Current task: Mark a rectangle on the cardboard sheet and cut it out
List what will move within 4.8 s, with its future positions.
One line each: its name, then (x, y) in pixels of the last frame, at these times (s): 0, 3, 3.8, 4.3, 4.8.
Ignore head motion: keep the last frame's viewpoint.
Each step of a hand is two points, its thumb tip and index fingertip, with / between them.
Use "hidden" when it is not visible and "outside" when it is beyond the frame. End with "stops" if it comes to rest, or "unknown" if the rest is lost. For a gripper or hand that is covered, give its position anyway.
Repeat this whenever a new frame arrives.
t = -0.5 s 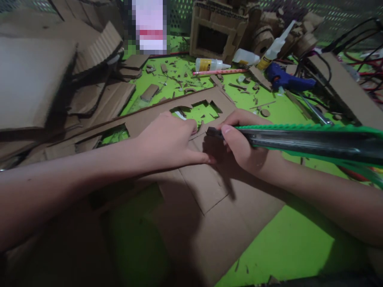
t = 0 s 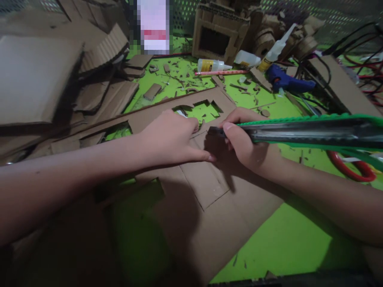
green utility knife: (293, 132) (297, 129) (306, 136) (318, 144) (313, 146)
right hand: (220, 125)/(226, 140) (226, 126)/(229, 139) (224, 129)/(228, 142) (237, 129)/(240, 146) (238, 131)/(241, 148)

